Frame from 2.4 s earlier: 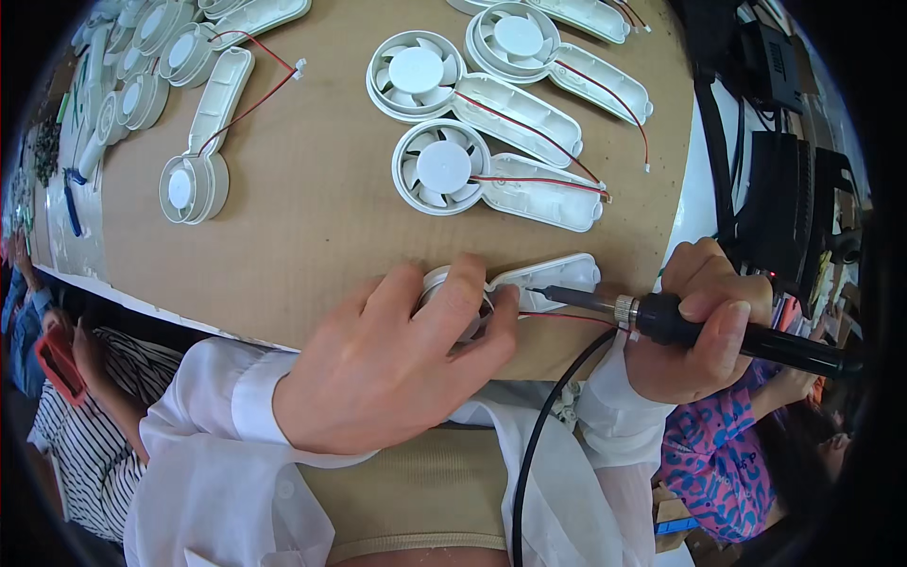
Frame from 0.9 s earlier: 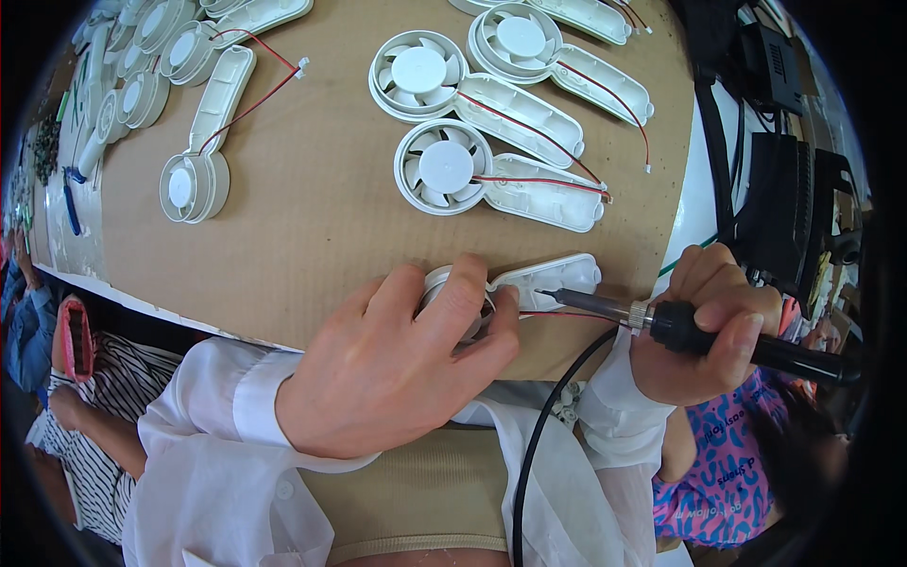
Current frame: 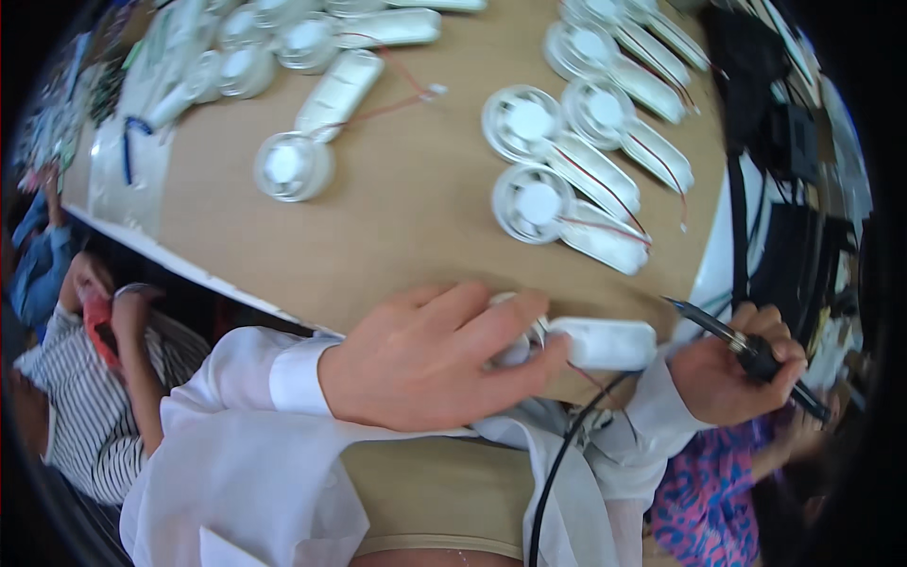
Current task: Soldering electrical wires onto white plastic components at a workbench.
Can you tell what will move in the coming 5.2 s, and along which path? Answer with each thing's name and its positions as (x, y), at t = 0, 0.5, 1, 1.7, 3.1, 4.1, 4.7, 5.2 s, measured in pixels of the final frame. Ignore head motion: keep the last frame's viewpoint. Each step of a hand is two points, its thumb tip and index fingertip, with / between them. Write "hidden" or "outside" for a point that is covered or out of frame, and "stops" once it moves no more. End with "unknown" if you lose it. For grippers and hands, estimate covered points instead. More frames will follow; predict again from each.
black soldering iron: (751, 356) (785, 314) (775, 290) (748, 299) (735, 284) (779, 281) (767, 237) (752, 243)
white fan housing with wires: (560, 340) (320, 122) stops
white fan housing with wires: (567, 224) (567, 224) (591, 228) (607, 251) (612, 253) (614, 289) stops
white fan housing with wires: (556, 150) (556, 150) (556, 150) (556, 150) (556, 150) (556, 150) (619, 217) (602, 215)
left hand: (497, 335)/(536, 321) (338, 150)/(331, 101) (525, 251)/(578, 218) (550, 256)/(595, 245) (555, 262)/(582, 253) (557, 262)/(604, 226) (545, 223)/(605, 195) (542, 235)/(590, 216)
right hand: (795, 365)/(767, 354) (823, 348)/(810, 324) (818, 293)/(793, 279) (783, 291)/(760, 297) (766, 269)/(746, 279) (815, 278)/(793, 274) (810, 228)/(788, 215) (794, 219)/(769, 224)

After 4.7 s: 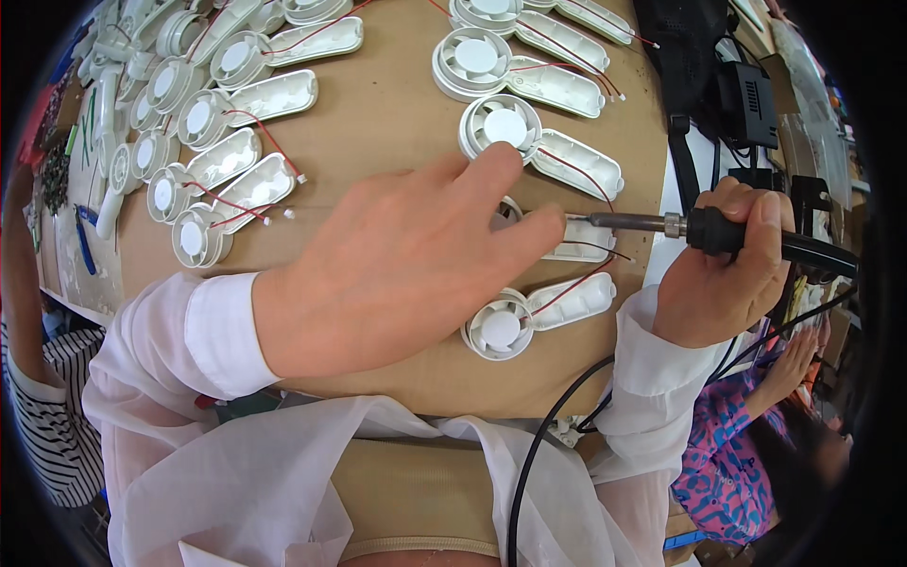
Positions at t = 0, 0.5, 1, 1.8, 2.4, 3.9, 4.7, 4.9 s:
black soldering iron: (716, 231) (695, 244) (683, 236) (679, 234) (803, 229) (692, 167) stops
white fan housing with wires: (539, 234) (520, 234) (523, 238) (523, 236) (530, 264) stops
white fan housing with wires: (539, 147) (539, 147) (539, 147) (539, 147) (539, 147) (527, 163) stops
left hand: (460, 255)/(518, 215) (460, 267)/(506, 238) (478, 268)/(516, 235) (476, 263)/(517, 234) (489, 240)/(535, 191) (473, 199)/(519, 166) stops
right hand: (770, 214)/(741, 202) (748, 210)/(716, 219) (728, 200)/(695, 215) (724, 200)/(694, 214) (842, 223)/(818, 213) (721, 136)/(694, 134) stops

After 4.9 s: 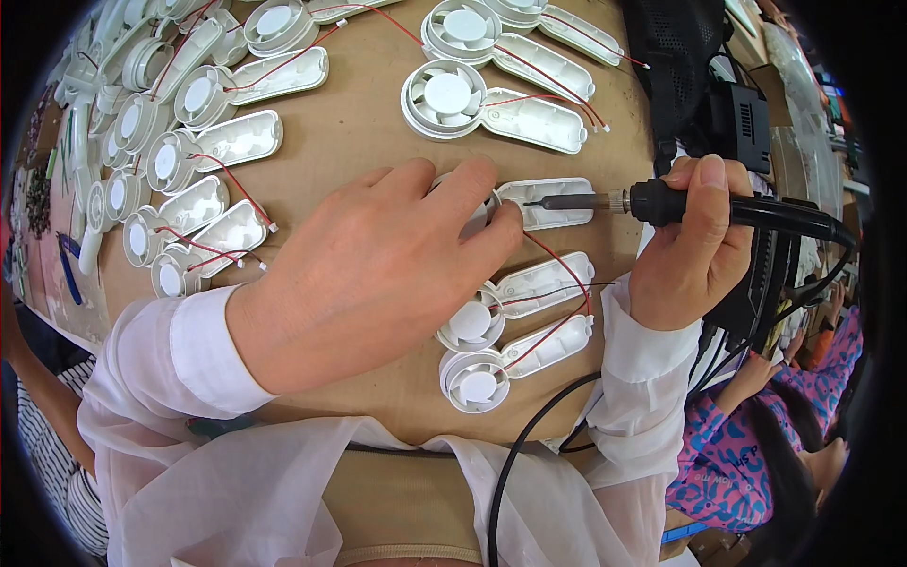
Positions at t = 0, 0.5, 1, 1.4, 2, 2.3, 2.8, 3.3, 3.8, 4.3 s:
black soldering iron: (672, 204) (733, 216) (746, 214) (719, 201) (685, 190) (682, 189) (682, 185) (681, 185) (736, 200) (770, 186)
white fan housing with wires: (502, 204) (532, 263) stops
white fan housing with wires: (486, 109) (486, 109) (520, 180) (531, 185) (528, 183) (528, 184) (528, 183) (530, 184) (521, 226) (521, 226)
white fan housing with wires: (499, 47) (499, 47) (499, 47) (499, 47) (499, 47) (499, 47) (499, 47) (499, 47) (499, 47) (513, 141)
left hand: (446, 241)/(493, 208) (436, 228)/(490, 188) (462, 204)/(514, 154) (468, 210)/(503, 181) (458, 213)/(499, 190) (459, 214)/(495, 192) (460, 214)/(498, 191) (465, 212)/(496, 192) (457, 162)/(502, 127) (473, 154)/(509, 118)
right hand: (701, 176)/(674, 165) (776, 197)/(749, 180) (804, 202)/(775, 184) (762, 178)/(742, 161) (717, 164)/(695, 151) (711, 160)/(687, 147) (707, 155)/(685, 145) (709, 153)/(687, 146) (777, 187)/(756, 171) (807, 182)/(774, 170)

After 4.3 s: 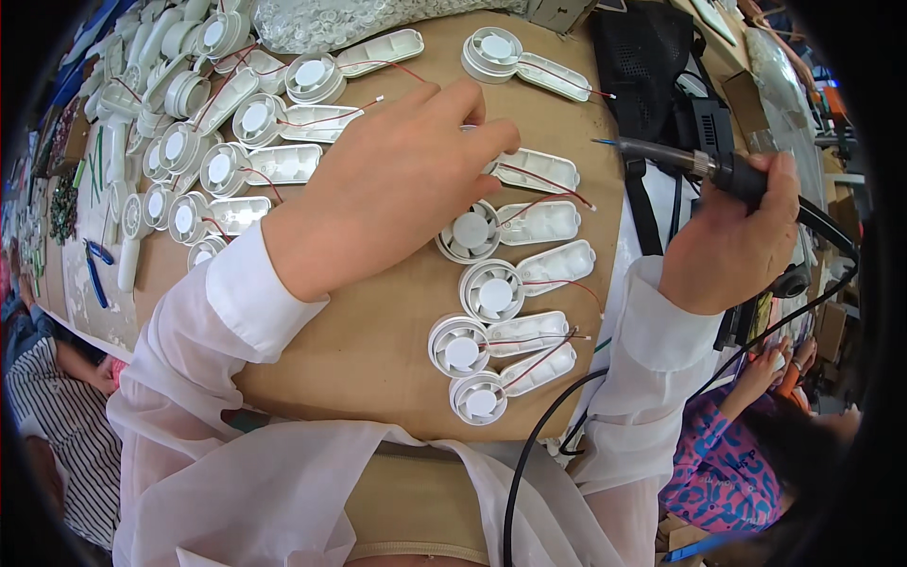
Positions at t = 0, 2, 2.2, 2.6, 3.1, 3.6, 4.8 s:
black soldering iron: (734, 174) (639, 160) (639, 160) (692, 171) (691, 169) (655, 155) (637, 147)
white fan housing with wires: (499, 163) hidden hidden (478, 179) stops
white fan housing with wires: (522, 65) (522, 65) (522, 65) (522, 65) (509, 131) (525, 140) hidden
right hand: (769, 162)/(737, 158) (672, 125)/(646, 140) (671, 127)/(648, 141) (740, 153)/(707, 154) (741, 158)/(707, 157) (697, 133)/(665, 142) (668, 119)/(643, 137)

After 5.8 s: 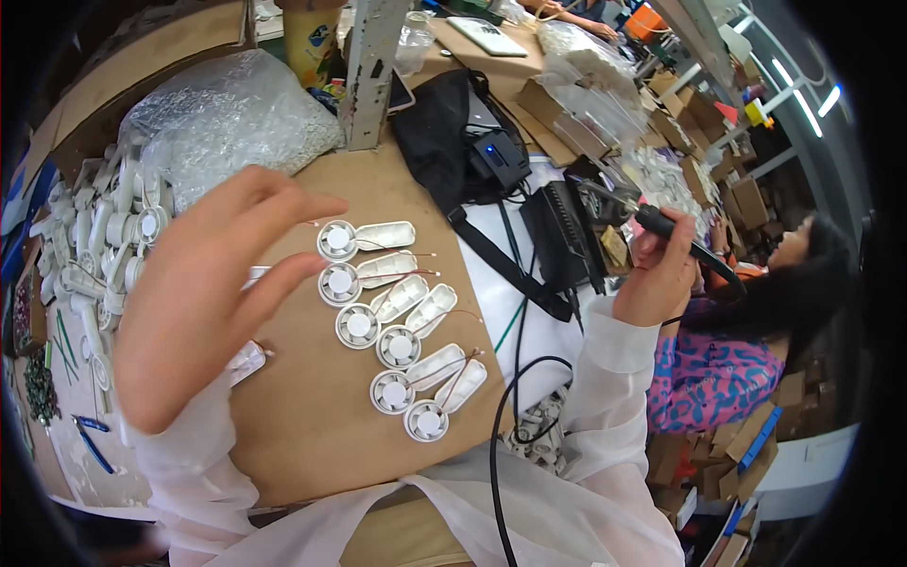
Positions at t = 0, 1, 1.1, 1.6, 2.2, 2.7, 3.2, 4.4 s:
black soldering iron: (655, 221) (639, 217) (629, 213) stops
white fan housing with wires: (444, 404) (444, 404) (444, 404) (444, 404) (459, 422) (443, 404) (449, 397) hidden
white fan housing with wires: (412, 380) (412, 380) (412, 380) (412, 380) (431, 387) (416, 367) (431, 363) hidden
white fan housing with wires: (414, 329) (414, 329) (414, 329) (414, 329) (414, 329) (394, 350) hidden hidden
white fan housing with wires: (378, 312) (378, 312) (378, 312) (378, 312) (372, 317) (377, 337) hidden hidden
left hand: (296, 265)/(321, 211) (257, 553)/(299, 550) (273, 544)/(312, 536) (311, 466)/(330, 438) (388, 378)/(393, 337) (403, 397)/(392, 361) (417, 393)/(402, 350) (419, 491)/(448, 483)
right hand: (683, 217)/(660, 209) (657, 219)/(643, 216) (661, 230)/(649, 227) (504, 395)/(475, 332) (461, 376)/(448, 359) (425, 350)/(410, 333) (436, 352)/(408, 333) unknown

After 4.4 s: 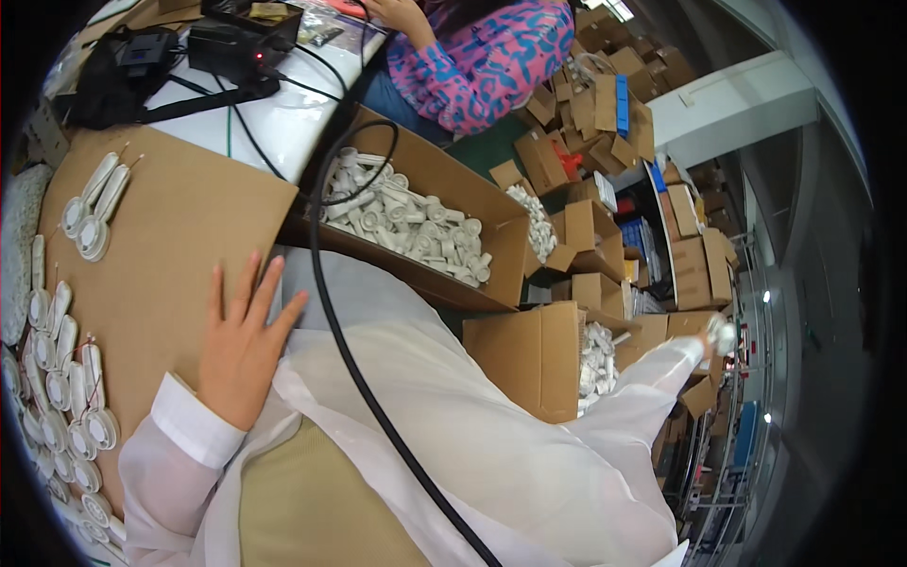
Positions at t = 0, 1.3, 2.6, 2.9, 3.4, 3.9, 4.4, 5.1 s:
left hand: (286, 325)/(296, 292) (310, 332)/(315, 306) (290, 353)/(298, 332) (287, 343)/(300, 318) (260, 311)/(260, 279) (155, 287)/(156, 268) (164, 257)/(167, 242) (165, 250)/(170, 236)
right hand: (713, 262)/(714, 271) (241, 139)/(194, 75) (596, 329)/(626, 301) (599, 315)/(620, 282) (397, 212)/(380, 165) (374, 220)/(388, 195) (372, 205)/(383, 187) (369, 226)/(360, 207)

